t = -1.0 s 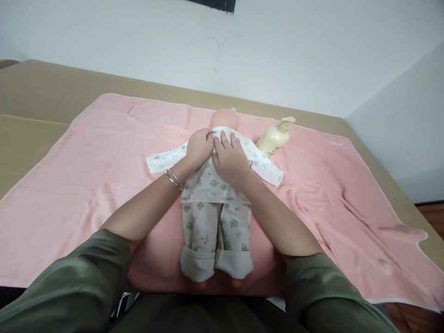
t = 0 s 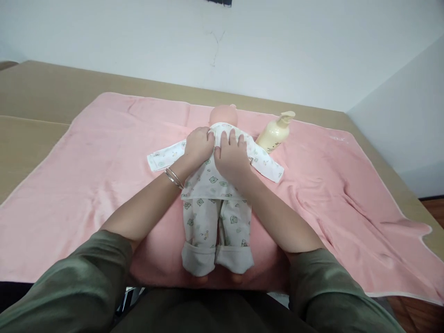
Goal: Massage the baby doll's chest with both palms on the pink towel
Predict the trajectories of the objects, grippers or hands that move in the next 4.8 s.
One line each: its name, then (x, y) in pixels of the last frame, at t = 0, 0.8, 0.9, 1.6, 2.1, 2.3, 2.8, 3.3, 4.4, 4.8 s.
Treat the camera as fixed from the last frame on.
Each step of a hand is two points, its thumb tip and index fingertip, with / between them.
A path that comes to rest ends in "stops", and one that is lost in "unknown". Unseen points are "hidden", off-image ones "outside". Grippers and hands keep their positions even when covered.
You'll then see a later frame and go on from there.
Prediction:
left hand: (210, 132)/(214, 137) (217, 135)/(217, 132) (218, 138)/(217, 133) (220, 147)/(220, 143) (217, 136)/(213, 132) (217, 135)/(213, 132) (222, 144)/(223, 137) (224, 147)/(226, 144) (214, 135)/(216, 136) (216, 136)/(215, 130)
right hand: (219, 145)/(224, 130) (222, 139)/(228, 129) (224, 136)/(230, 126) (226, 136)/(233, 126) (225, 139)/(230, 130) (224, 137)/(230, 128) (227, 138)/(230, 130) (230, 137)/(230, 129) (222, 145)/(224, 133) (225, 139)/(233, 129)

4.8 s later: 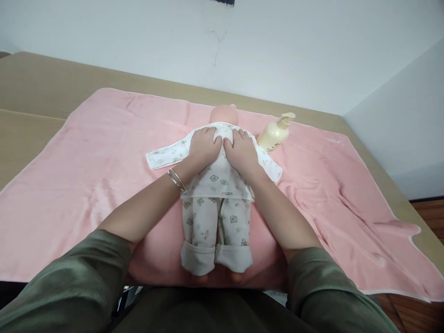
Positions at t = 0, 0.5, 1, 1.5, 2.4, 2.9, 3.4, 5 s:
left hand: (217, 135)/(215, 130) (225, 148)/(227, 144) (215, 134)/(215, 140) (216, 132)/(214, 140) (213, 136)/(213, 136) (215, 132)/(215, 140) (207, 121)/(212, 126) (273, 88)/(272, 102)
right hand: (226, 138)/(233, 129) (229, 134)/(230, 129) (223, 143)/(222, 133) (221, 144)/(225, 137) (224, 145)/(224, 140) (225, 137)/(229, 122) (219, 139)/(217, 127) (276, 101)/(274, 93)

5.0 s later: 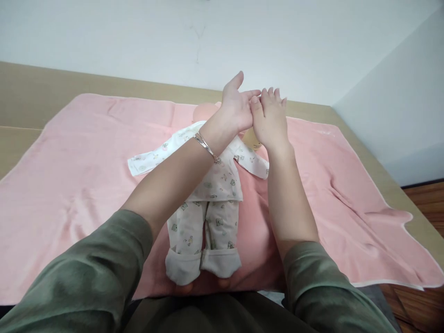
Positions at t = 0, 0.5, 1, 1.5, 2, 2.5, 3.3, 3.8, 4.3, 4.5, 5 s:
left hand: (251, 82)/(253, 96) (225, 96)/(239, 104) (191, 99)/(219, 104) (202, 114)/(230, 101) (176, 124)/(194, 71) (185, 121)/(228, 94) unknown
right hand: (253, 95)/(254, 87) (241, 107)/(256, 94) (193, 124)/(202, 106) (202, 129)/(208, 72) (161, 187)/(198, 97) (167, 182)/(201, 91) (114, 263)/(152, 92) (179, 182)/(178, 69) (186, 142)/(188, 78) (202, 118)/(222, 69) (202, 143)/(203, 126)

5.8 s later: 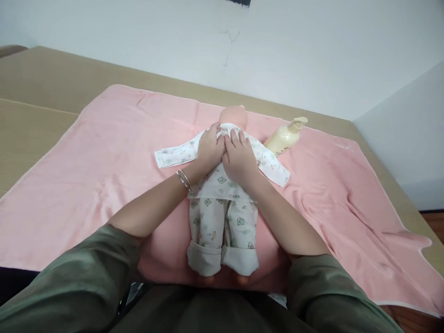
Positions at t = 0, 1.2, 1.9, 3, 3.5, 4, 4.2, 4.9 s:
left hand: (221, 135)/(223, 124) (227, 139)/(230, 131) (229, 143)/(226, 136) (223, 132)/(225, 137) (228, 143)/(229, 138) (225, 135)/(225, 131) (225, 135)/(225, 132) (229, 147)/(231, 142)
right hand: (227, 150)/(226, 134) (236, 137)/(240, 128) (236, 139)/(241, 128) (223, 152)/(229, 134) (235, 142)/(240, 130) (237, 138)/(240, 129) stops

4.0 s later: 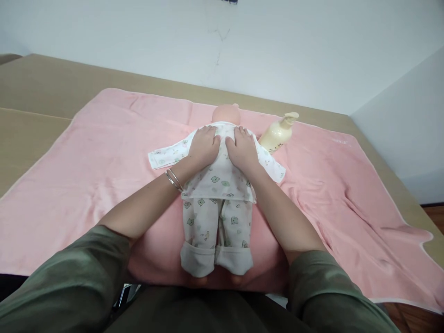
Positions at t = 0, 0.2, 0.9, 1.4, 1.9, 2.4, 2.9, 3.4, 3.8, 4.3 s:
left hand: (216, 134)/(218, 130) (217, 133)/(218, 131) (220, 146)/(223, 141) (218, 143)/(221, 145) (214, 136)/(217, 139) (219, 144)/(219, 148) (218, 135)/(218, 136) (212, 121)/(217, 115) (197, 100)/(201, 90) (203, 102)/(204, 95)
right hand: (229, 137)/(233, 127) (228, 137)/(233, 128) (227, 137)/(231, 128) (226, 140)/(231, 129) (221, 146)/(229, 133) (225, 140)/(231, 133) (228, 135)/(229, 131) (218, 142)/(220, 127) (217, 144)/(219, 129) (218, 142)/(216, 126)

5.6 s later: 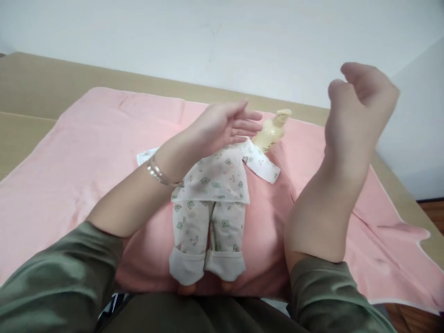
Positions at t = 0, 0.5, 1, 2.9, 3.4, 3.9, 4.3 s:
left hand: (243, 100)/(253, 120) (264, 82)/(268, 99) (258, 95)/(268, 100) (209, 104)/(224, 80) (229, 136)/(243, 87) (237, 173)/(250, 123) (203, 125)/(213, 86)
right hand: (335, 78)/(335, 62) (267, 100)/(266, 90) (264, 104)/(261, 100) (207, 127)/(218, 74) (210, 111)/(207, 55) (214, 146)/(191, 96) (194, 164)/(181, 105)

